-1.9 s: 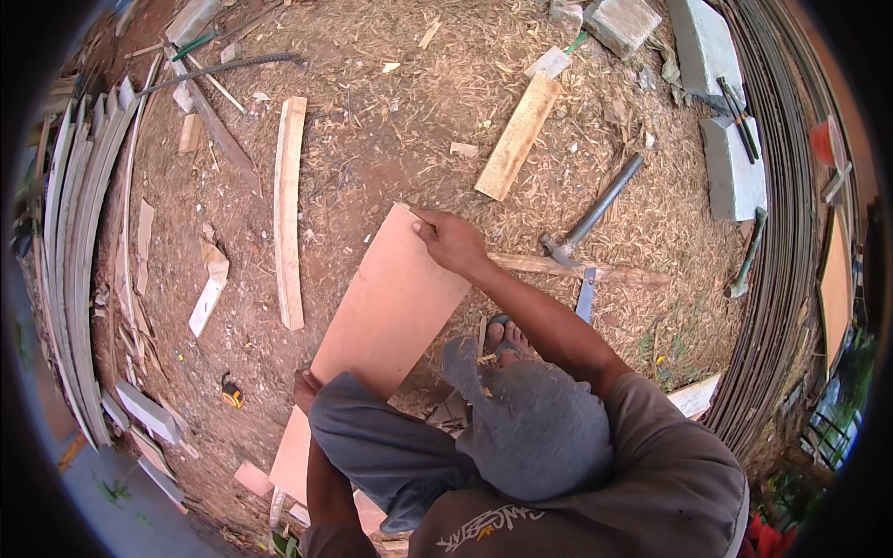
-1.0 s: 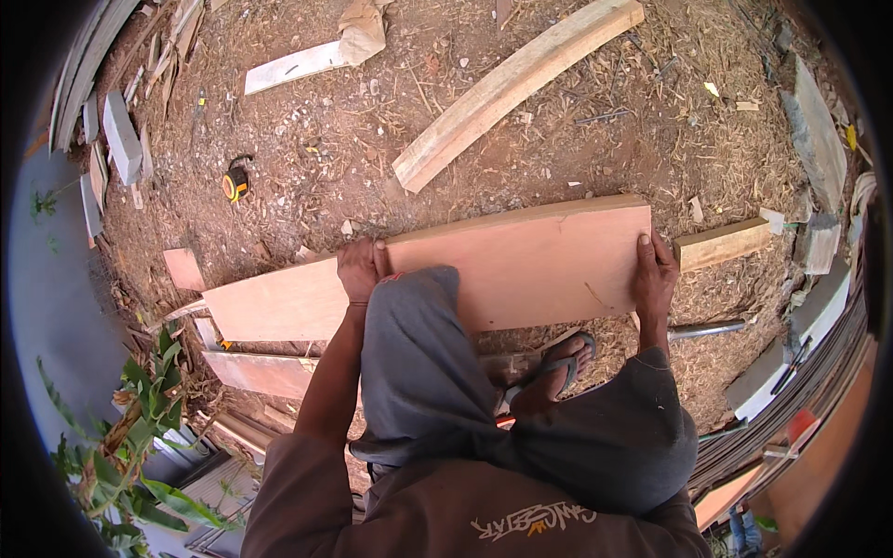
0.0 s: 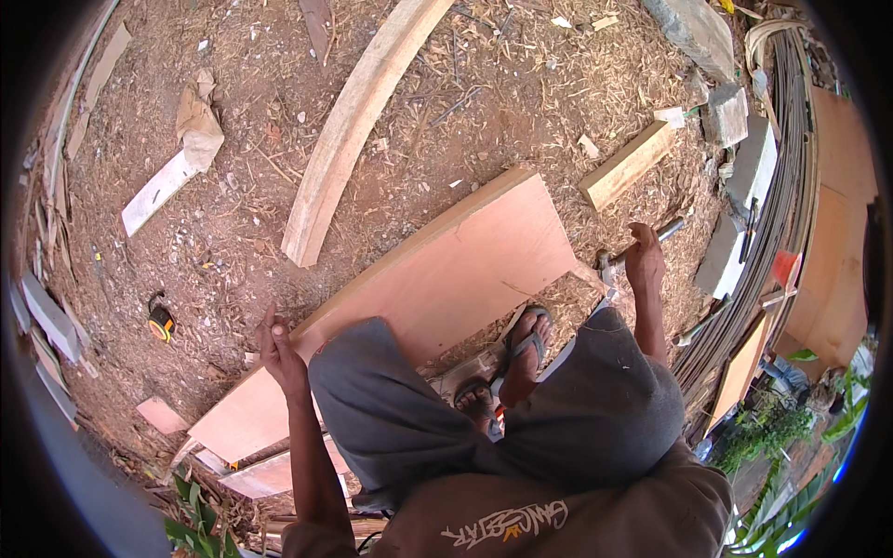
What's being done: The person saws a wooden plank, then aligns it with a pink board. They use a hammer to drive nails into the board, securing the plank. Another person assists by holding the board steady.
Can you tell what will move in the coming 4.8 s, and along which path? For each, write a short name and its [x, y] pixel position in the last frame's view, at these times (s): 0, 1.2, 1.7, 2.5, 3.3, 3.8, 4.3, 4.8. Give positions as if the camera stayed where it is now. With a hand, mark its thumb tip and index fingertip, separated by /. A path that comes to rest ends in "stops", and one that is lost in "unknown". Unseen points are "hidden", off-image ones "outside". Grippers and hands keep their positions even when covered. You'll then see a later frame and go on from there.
claw hammer: [659, 234] [607, 274] [636, 286] [626, 232] [576, 242] [591, 243] [609, 226] [645, 230]
left hand: [276, 321]/[278, 301] [509, 201]/[508, 193] [508, 200]/[511, 191] [461, 177]/[451, 183] stops
right hand: [636, 239]/[634, 225] [596, 302]/[593, 269] [598, 296]/[601, 257] [611, 267]/[602, 241] [580, 262]/[584, 250] [589, 267]/[586, 256] [604, 254]/[600, 245] [619, 268]/[618, 248]

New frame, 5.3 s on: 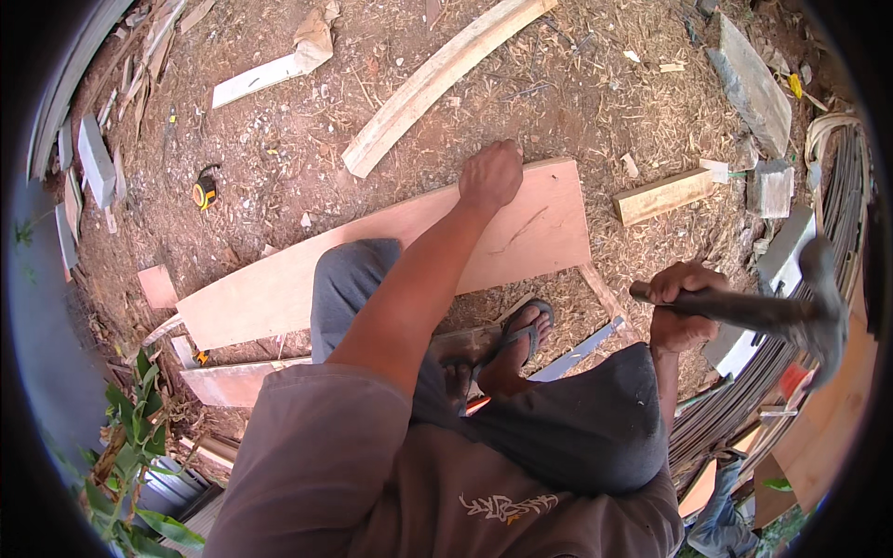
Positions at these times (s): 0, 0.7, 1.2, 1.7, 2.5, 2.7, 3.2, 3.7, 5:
long pink plywood board: [384, 230] [384, 230] [384, 230] [384, 230] [384, 230] [384, 230] [384, 230] [384, 230] [348, 265]
claw hammer: [760, 312] [589, 217] [633, 194] [634, 250] [571, 119] [445, 135] [464, 199] [472, 281] [427, 187]
left hand: [517, 153]/[509, 156] [514, 155]/[508, 159] [518, 154]/[510, 160] [520, 154]/[512, 159] [298, 243]/[295, 245] [300, 236]/[302, 241] [329, 366]/[328, 363] [413, 355]/[408, 356] [303, 236]/[300, 235]
right hand: [699, 332]/[683, 285] [613, 267]/[624, 255] [629, 244]/[630, 249] [606, 272]/[615, 258] [587, 173]/[595, 159] [479, 170]/[495, 156] [494, 246]/[505, 221] [498, 322]/[506, 302] [428, 243]/[443, 218]

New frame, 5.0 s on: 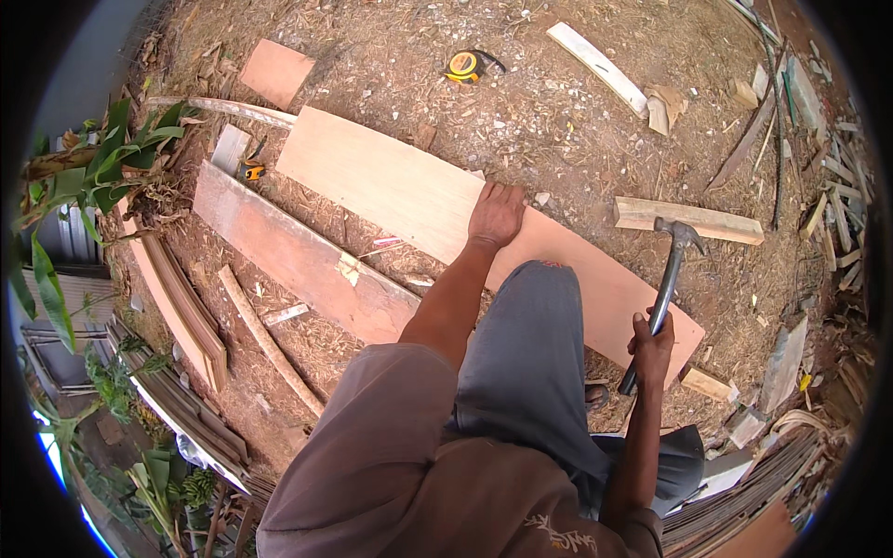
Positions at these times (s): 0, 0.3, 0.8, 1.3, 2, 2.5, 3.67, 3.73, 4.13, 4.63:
long pink plywood board: [513, 251] [510, 261] [516, 275] [465, 229] [443, 211] [458, 251] [495, 249] [495, 250] [506, 245] [489, 245]
claw hammer: [666, 286] [600, 226] [594, 235] [611, 226] [456, 142] [439, 154] [442, 149] [442, 150] [461, 141] [627, 341]
left hand: [523, 202]/[517, 198] [512, 210]/[509, 203] [506, 220]/[507, 214] [526, 212]/[525, 205] [293, 111]/[302, 110] [292, 111]/[295, 112] [291, 109]/[290, 107] [291, 110]/[289, 106] [411, 137]/[416, 135] [465, 169]/[463, 166]
right hand: [639, 315]/[649, 306] [589, 264]/[609, 250] [582, 266]/[603, 258] [597, 253]/[616, 245] [457, 184]/[473, 171] [442, 195]/[459, 183] [440, 189]/[459, 180] [440, 189]/[459, 180] [451, 182]/[469, 174] [595, 356]/[596, 357]

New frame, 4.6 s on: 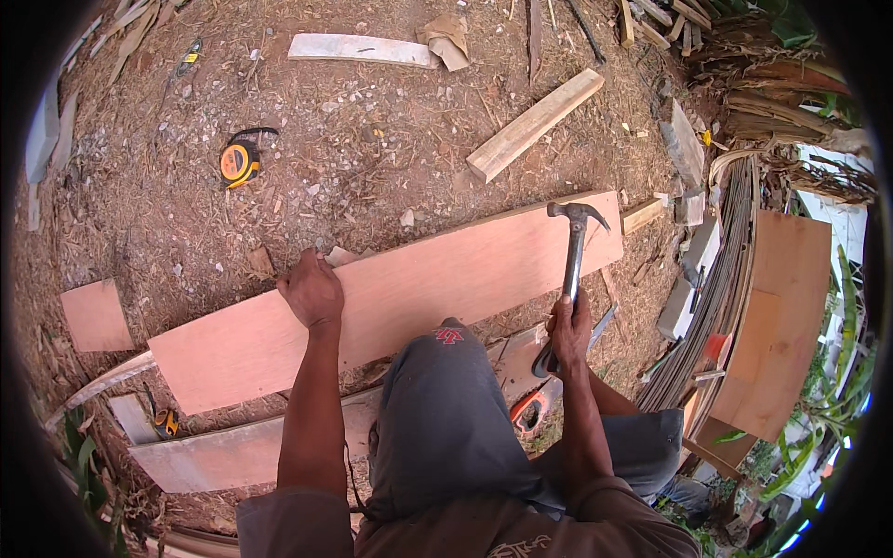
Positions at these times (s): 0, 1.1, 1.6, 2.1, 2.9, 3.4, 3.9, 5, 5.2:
long pink plywood board: [398, 296] [415, 279] [406, 283] [438, 274] [515, 278] stops
claw hammer: [573, 262] [515, 212] [534, 194] [593, 274] [577, 282] [593, 262] [558, 262] [579, 259] [668, 340]
left hand: [320, 257]/[315, 254] [317, 263]/[311, 260] [317, 265]/[313, 262] [308, 260]/[307, 259] [528, 212]/[529, 206] [533, 218]/[535, 215] [532, 221]/[534, 218] [501, 201]/[496, 198] [502, 201]/[497, 196]
right hand: [563, 298]/[561, 293] [539, 223]/[537, 207] [563, 217]/[559, 200] [591, 301]/[584, 289] [569, 320]/[572, 304] [566, 303]/[595, 283] [548, 309]/[569, 281] [562, 293]/[569, 288] [608, 322]/[609, 309]

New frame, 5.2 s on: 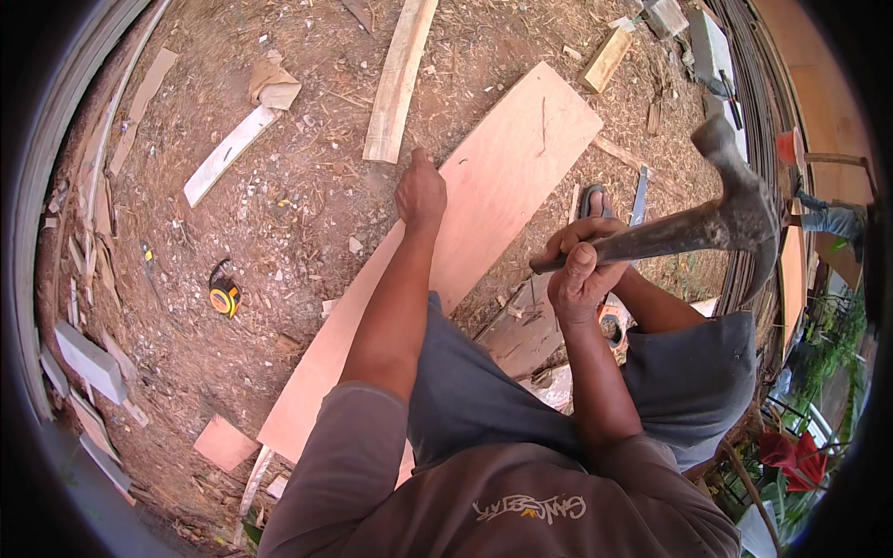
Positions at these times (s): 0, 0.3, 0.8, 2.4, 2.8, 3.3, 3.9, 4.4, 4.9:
claw hammer: [677, 232] [558, 163] [616, 161] [507, 213] [584, 245] [572, 263] [572, 260] [572, 270] [539, 318]
left hand: [428, 163]/[424, 159] [428, 163]/[424, 159] [428, 159]/[424, 155] [426, 162]/[418, 155] [353, 282]/[341, 277] [356, 280]/[347, 286] [358, 277]/[347, 279] [358, 276]/[342, 266] [409, 316]/[409, 297]
right hand: [568, 253]/[576, 225] [541, 229]/[548, 222] [571, 227]/[570, 212] [515, 248]/[526, 245] [566, 262]/[569, 267] [553, 301]/[550, 294] [552, 307]/[554, 303] [558, 317]/[562, 310] [424, 305]/[423, 301]

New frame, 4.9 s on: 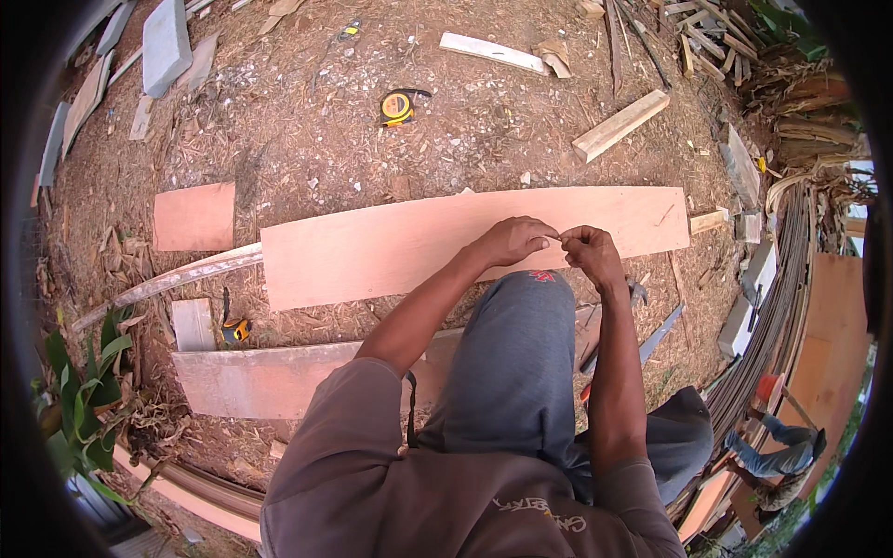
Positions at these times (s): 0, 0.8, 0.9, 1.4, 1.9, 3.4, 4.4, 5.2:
long pink plywood board: [460, 234] [460, 234] [460, 234] [460, 234] [463, 261] [448, 332] [451, 283] [457, 293]
claw hammer: [635, 296] [621, 316] [624, 316] [625, 227] [624, 193] [630, 222] [623, 203] [624, 203]
small metal nail: [555, 237] [494, 181] [496, 182] [500, 179] hidden hidden hidden hidden
left hand: [542, 242]/[547, 233] [493, 190]/[487, 185] [496, 188]/[490, 181] [498, 186]/[493, 182] [481, 192]/[476, 190] [479, 215]/[475, 212] [477, 205]/[473, 206] [477, 201]/[473, 203]
right hand: [566, 240]/[562, 240] [606, 329]/[612, 334] [617, 318]/[614, 324] [600, 240]/[604, 236] [625, 213]/[632, 216] [623, 240]/[636, 243] [619, 226]/[633, 231] [621, 226]/[634, 232]

